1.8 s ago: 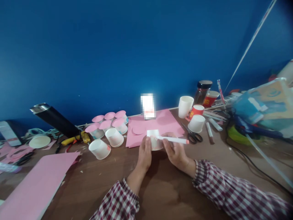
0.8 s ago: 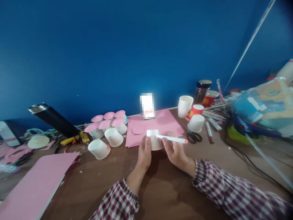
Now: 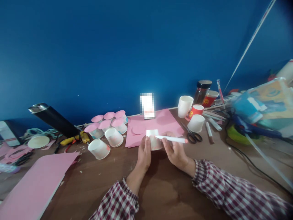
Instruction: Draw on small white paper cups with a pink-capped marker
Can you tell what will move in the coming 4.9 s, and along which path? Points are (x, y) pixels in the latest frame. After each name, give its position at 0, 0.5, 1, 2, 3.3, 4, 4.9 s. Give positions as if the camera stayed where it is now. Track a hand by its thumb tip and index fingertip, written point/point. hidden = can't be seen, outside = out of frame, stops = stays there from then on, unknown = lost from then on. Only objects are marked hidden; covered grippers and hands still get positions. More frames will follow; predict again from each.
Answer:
small white paper cup: (153, 139) (153, 139) (152, 139) (153, 139) hidden (149, 135) hidden

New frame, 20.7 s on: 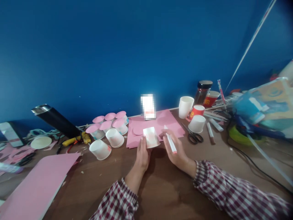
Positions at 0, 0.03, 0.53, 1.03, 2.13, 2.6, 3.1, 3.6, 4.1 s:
small white paper cup: (151, 137) (151, 137) (149, 136) hidden (160, 137) (150, 128) (155, 132) (156, 132) (153, 133)
white marker with pink cap: (171, 142) (169, 141) (168, 141) (168, 141) (174, 134) (170, 138) (171, 136) stops
right hand: (164, 137)/(161, 133) (164, 137)/(161, 133) (161, 138)/(158, 134) (161, 139)/(160, 132) (168, 131)/(168, 125) (162, 136)/(163, 130) (163, 133)/(163, 129) stops

